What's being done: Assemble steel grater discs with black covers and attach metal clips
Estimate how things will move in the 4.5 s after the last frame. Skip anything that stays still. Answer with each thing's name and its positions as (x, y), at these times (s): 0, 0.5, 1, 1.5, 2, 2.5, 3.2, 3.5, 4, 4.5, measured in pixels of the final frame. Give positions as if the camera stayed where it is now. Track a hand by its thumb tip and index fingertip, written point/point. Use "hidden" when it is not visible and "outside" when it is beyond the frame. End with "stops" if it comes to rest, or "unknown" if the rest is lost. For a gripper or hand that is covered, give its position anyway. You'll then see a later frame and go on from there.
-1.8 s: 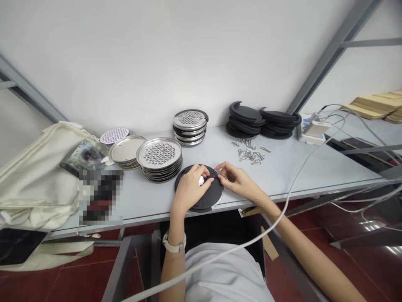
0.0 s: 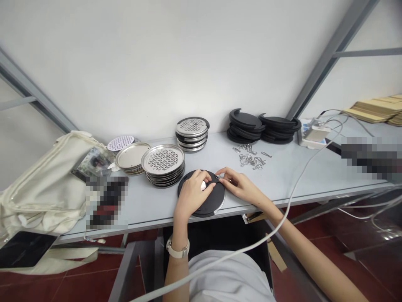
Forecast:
left hand: (213, 185)/(212, 183) (213, 184)/(212, 183) (213, 184)/(212, 183) (213, 184)/(212, 183) (213, 184)/(212, 183) (213, 185)/(212, 183) (218, 184)/(214, 179) (218, 183)/(216, 176) stops
right hand: (221, 180)/(216, 176) (221, 180)/(217, 176) (221, 181)/(216, 177) (223, 180)/(218, 179) (223, 178)/(224, 179) (222, 178)/(223, 180) (223, 178)/(222, 180) (223, 178)/(223, 181) (223, 179)/(223, 183) (222, 178)/(227, 186)

